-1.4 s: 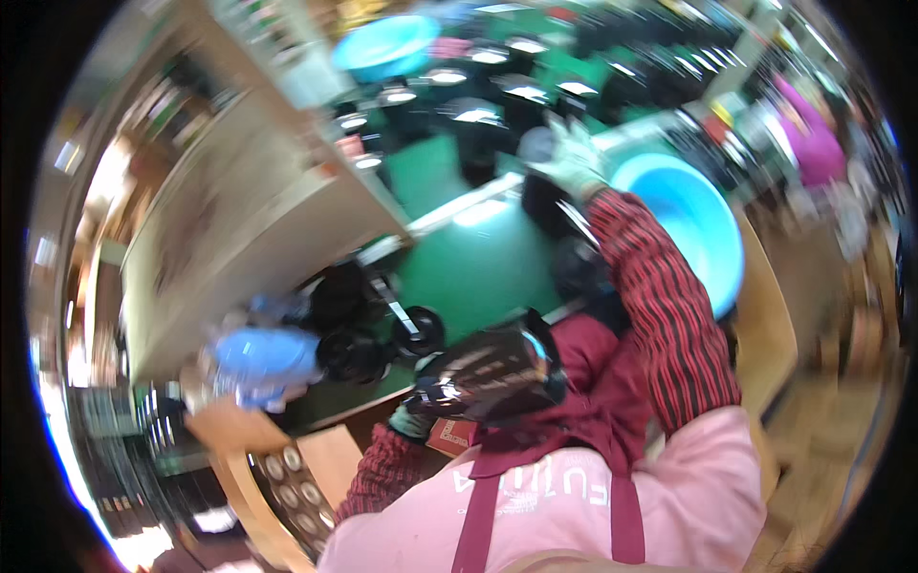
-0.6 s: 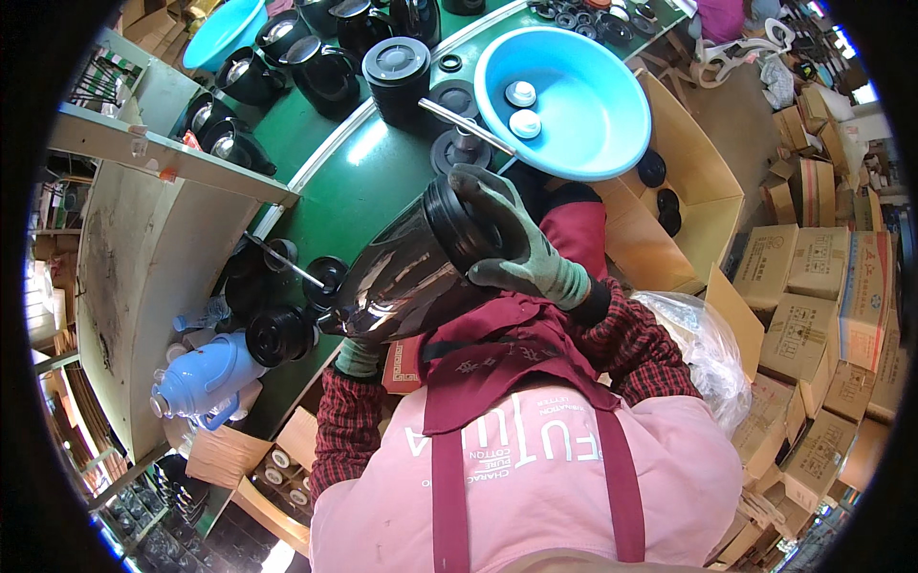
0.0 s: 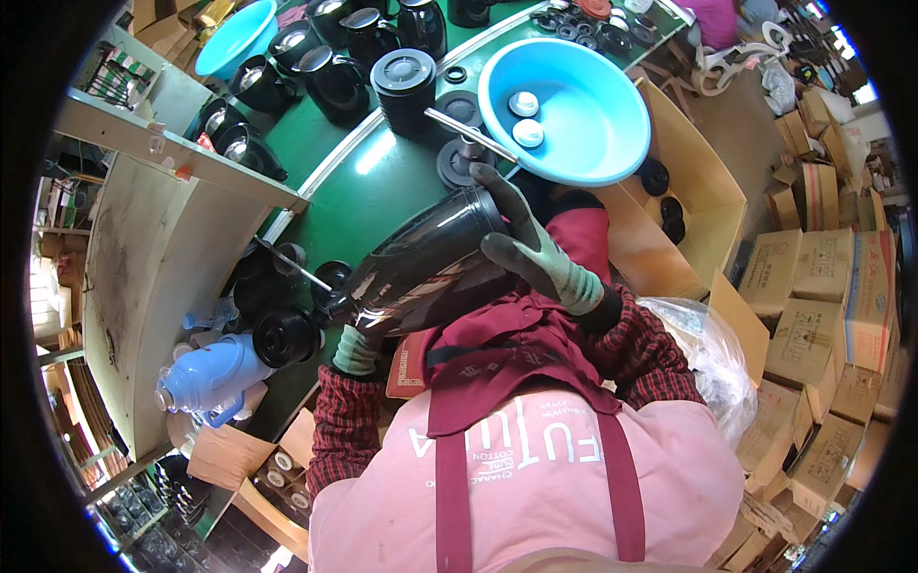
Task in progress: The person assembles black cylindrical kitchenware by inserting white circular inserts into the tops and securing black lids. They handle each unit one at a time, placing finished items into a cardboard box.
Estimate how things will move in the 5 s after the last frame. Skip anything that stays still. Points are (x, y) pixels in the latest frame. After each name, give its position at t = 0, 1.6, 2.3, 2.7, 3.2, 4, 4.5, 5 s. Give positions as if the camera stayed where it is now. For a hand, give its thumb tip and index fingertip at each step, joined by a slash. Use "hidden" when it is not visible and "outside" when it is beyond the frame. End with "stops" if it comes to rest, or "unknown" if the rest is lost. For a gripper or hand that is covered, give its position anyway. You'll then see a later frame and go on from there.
glossy black thermos jug: (419, 268) (449, 274) (445, 266) (496, 255) (541, 273) (558, 265) (533, 281) (539, 278)
black round screw-on base cap: (491, 222) (536, 235) (524, 232) hidden hidden (575, 220) (539, 247) (550, 252)
metal T-handle wrench with black disc: (470, 146) (470, 146) (470, 146) (470, 146) (470, 146) (470, 146) (472, 156) (540, 230)
left hand: (414, 301)/(412, 262) (406, 283)/(402, 246) (394, 279)/(399, 251) (443, 262)/(446, 222) (543, 315)/(536, 268) (461, 242)/(458, 199) (452, 147)/(469, 127) (517, 228)/(535, 206)
right hand: (486, 253)/(478, 180) (541, 223)/(514, 190) (522, 245)/(512, 198) (559, 224)/(531, 205) (574, 248)/(538, 221) (565, 238)/(558, 207) (558, 223)/(546, 207) (601, 211)/(561, 207)

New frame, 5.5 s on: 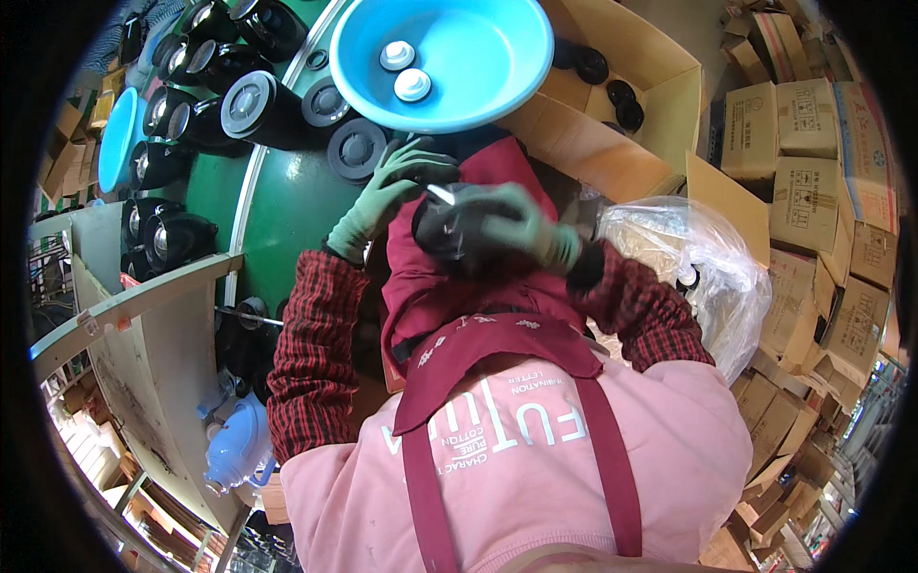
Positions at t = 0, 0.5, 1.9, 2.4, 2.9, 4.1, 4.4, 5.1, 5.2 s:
glossy black thermos jug: (462, 255) (462, 255) (462, 255) (462, 255) (462, 255) (462, 255) (462, 255) (436, 233) (436, 248)
metal T-handle wrench with black disc: (449, 209) (450, 210) (455, 222) (439, 230) (457, 238) (425, 229) (433, 229) (343, 143) (341, 156)
left hand: (419, 186)/(443, 162) (450, 148)/(472, 141) (433, 235)/(451, 204) (446, 214)/(460, 201) (433, 196)/(437, 161) (397, 234)/(400, 207) (401, 235)/(399, 194) (467, 251)/(430, 196) (466, 265)/(419, 209)
right hand: (466, 236)/(439, 226) (407, 303)/(395, 290) (470, 227)/(484, 220) (432, 249)/(442, 254) (472, 197)/(459, 182) (409, 195)/(431, 196) (421, 209)/(443, 185) (360, 146)/(368, 127) (355, 153)/(366, 136)

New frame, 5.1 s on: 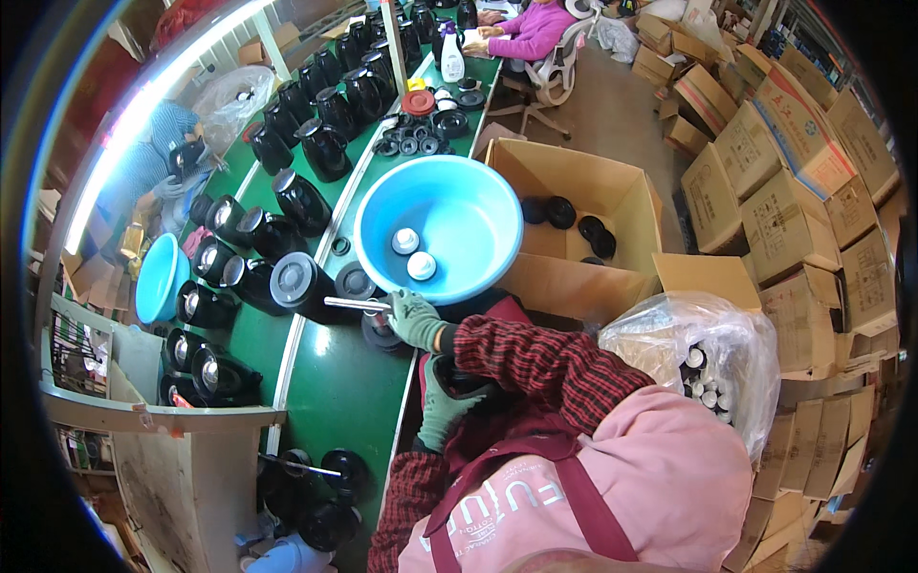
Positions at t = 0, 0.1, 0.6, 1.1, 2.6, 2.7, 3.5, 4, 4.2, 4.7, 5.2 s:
glossy black thermos jug: (462, 380) (464, 391) (392, 401) (368, 394) (354, 370) (354, 371) (354, 369) (354, 374) (352, 370) (344, 387) (318, 370)
white and black round stopper lid: (420, 265) (420, 265) (427, 266) (407, 264) hidden hidden hidden hidden hidden (317, 390) hidden
left hand: (489, 392)/(452, 353) (490, 404)/(445, 364) (355, 400)/(374, 382) (356, 402)/(358, 388) (351, 385)/(320, 331) (346, 382)/(315, 330) (353, 387)/(325, 348) (359, 351)/(353, 323) (351, 368)/(315, 346) (350, 417)/(320, 370) (299, 393)/(293, 344)
right hand: (388, 317)/(393, 301) (384, 323)/(392, 309) (419, 263)/(420, 236) (399, 275)/(409, 244) (379, 415)/(379, 393) (379, 417)/(380, 394) (381, 417)/(380, 393) (379, 418)/(378, 391) (377, 414)/(380, 388) (373, 401)/(366, 383) (386, 391)/(378, 356)

